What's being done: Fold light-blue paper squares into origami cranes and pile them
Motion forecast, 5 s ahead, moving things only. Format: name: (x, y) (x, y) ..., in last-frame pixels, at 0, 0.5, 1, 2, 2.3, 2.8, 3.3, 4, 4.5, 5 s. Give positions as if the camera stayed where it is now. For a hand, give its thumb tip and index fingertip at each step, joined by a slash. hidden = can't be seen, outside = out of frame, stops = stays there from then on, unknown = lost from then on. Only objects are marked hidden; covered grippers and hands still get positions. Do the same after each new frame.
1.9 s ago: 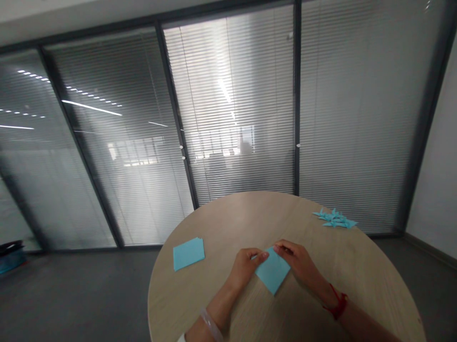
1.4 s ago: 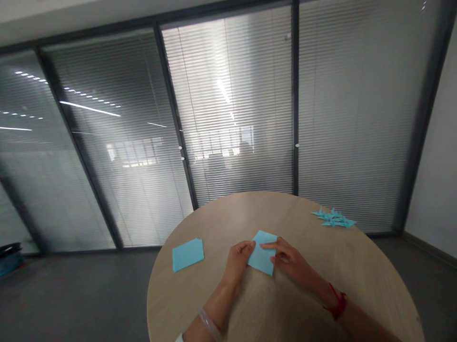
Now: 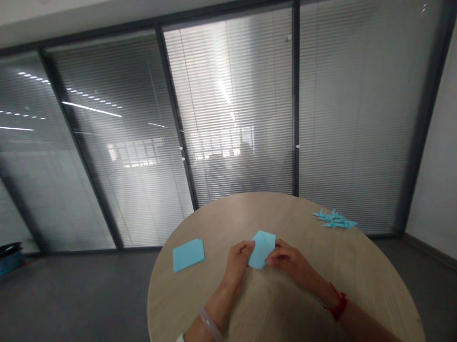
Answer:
folded light-blue origami paper: (262, 249) (266, 249) (268, 248) (268, 253) (268, 253) (268, 253) (271, 257) (272, 249) (274, 245) (276, 244)
left hand: (256, 241)/(258, 251) (263, 246)/(265, 255) (266, 249)/(266, 255) (272, 256)/(271, 258) (271, 255)/(272, 259) (271, 255)/(272, 259) (275, 259)/(274, 262) (266, 250)/(261, 248) (262, 245)/(261, 243) (258, 242)/(258, 238)
right hand: (268, 263)/(267, 264) (272, 250)/(274, 257) (273, 250)/(277, 254) (274, 253)/(279, 256) (274, 253)/(279, 255) (274, 253)/(279, 255) (272, 254)/(272, 242) (273, 248)/(275, 245) (277, 244)/(277, 241) (278, 242)/(279, 240)

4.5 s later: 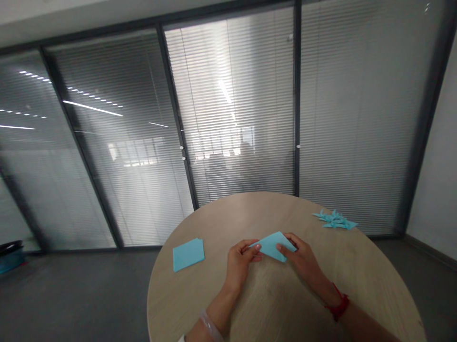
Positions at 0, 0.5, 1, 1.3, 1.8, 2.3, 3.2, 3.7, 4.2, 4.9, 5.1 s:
left hand: (262, 245)/(260, 243) (257, 242)/(257, 239) (257, 242)/(257, 241) (256, 242)/(256, 239) (262, 246)/(262, 250) (257, 242)/(262, 245) (260, 243)/(264, 250) (263, 244)/(266, 250) (259, 243)/(263, 248) (265, 247)/(269, 254) (266, 248)/(269, 255)

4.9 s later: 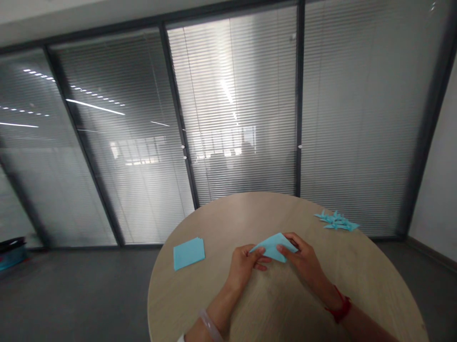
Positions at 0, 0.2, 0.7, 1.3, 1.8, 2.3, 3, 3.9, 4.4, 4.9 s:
folded light-blue origami paper: (275, 247) (275, 247) (275, 248) (274, 251) (273, 251) (273, 254) stops
left hand: (266, 247)/(270, 254) (267, 248)/(270, 255) (273, 255)/(272, 260) (274, 262)/(274, 270) (275, 263)/(275, 271) (274, 264)/(275, 276) (275, 267)/(277, 277) stops
right hand: (278, 245)/(279, 241) (278, 245)/(279, 240) (278, 246)/(278, 242) (276, 250)/(276, 244) (275, 251)/(275, 244) (274, 254)/(273, 248) (273, 254)/(272, 249) (272, 255)/(272, 252) stops

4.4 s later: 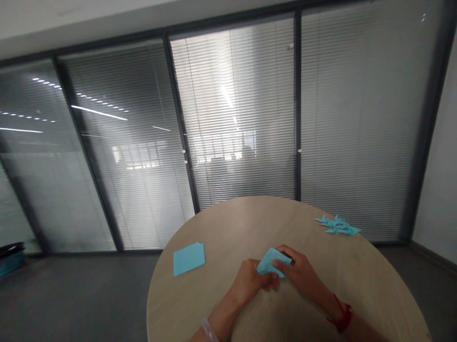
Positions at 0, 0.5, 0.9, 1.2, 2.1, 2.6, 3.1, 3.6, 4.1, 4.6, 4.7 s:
folded light-blue origami paper: (272, 262) (272, 263) (268, 255) (268, 252) (266, 250) (266, 250) (276, 242) stops
left hand: (278, 276)/(280, 285) (277, 274)/(278, 282) (274, 266)/(274, 275) (273, 264)/(272, 271) (270, 260)/(271, 268) (272, 261)/(271, 269) (266, 255)/(266, 263) (266, 255)/(265, 262) (261, 249)/(265, 259) stops
right hand: (272, 261)/(273, 261) (272, 261)/(272, 261) (272, 263)/(272, 256) (274, 259)/(274, 254) (275, 260)/(275, 250) (275, 259)/(274, 247) (282, 251)/(284, 248) (284, 250)/(286, 249) (284, 250)/(285, 247) (282, 252)/(282, 249) (281, 252)/(282, 250)

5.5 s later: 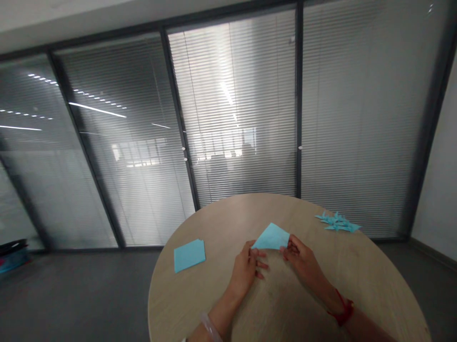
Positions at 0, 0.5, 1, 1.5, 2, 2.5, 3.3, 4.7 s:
left hand: (258, 247)/(260, 245) (264, 256)/(258, 238) (263, 249)/(266, 245) (264, 251)/(266, 248) (268, 252)/(269, 263) (266, 255)/(265, 245) (258, 241)/(265, 246) (264, 249)/(264, 251)
right hand: (281, 247)/(286, 252) (280, 248)/(285, 252) (281, 248)/(283, 251) (280, 248)/(282, 251) (279, 248)/(280, 251) (279, 248)/(280, 250) (279, 250)/(279, 250) (276, 248)/(274, 253)

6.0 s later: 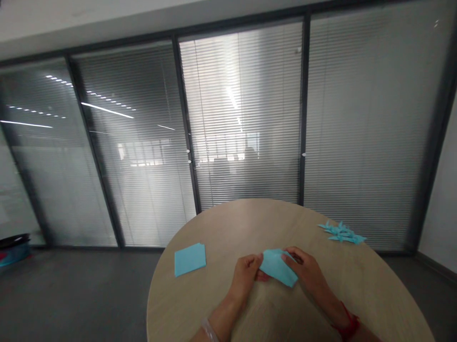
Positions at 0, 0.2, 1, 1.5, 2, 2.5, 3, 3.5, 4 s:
folded light-blue origami paper: (278, 266) (281, 268) (273, 269) (273, 271) (275, 264) (268, 260) (274, 263) (277, 275) (272, 271)
left hand: (265, 254)/(268, 269) (272, 263)/(270, 271) (266, 255)/(267, 269) (267, 256)/(267, 270) (263, 260)/(261, 250) (251, 246)/(257, 246) (262, 253)/(265, 251) (272, 266)/(267, 246) (270, 263)/(269, 252)
right hand: (282, 255)/(281, 256) (285, 253)/(285, 253) (278, 262)/(275, 256) (279, 262)/(275, 259) (287, 255)/(285, 256) (281, 266)/(277, 273) (285, 255)/(282, 249) (282, 261)/(276, 250) (280, 263)/(274, 257)

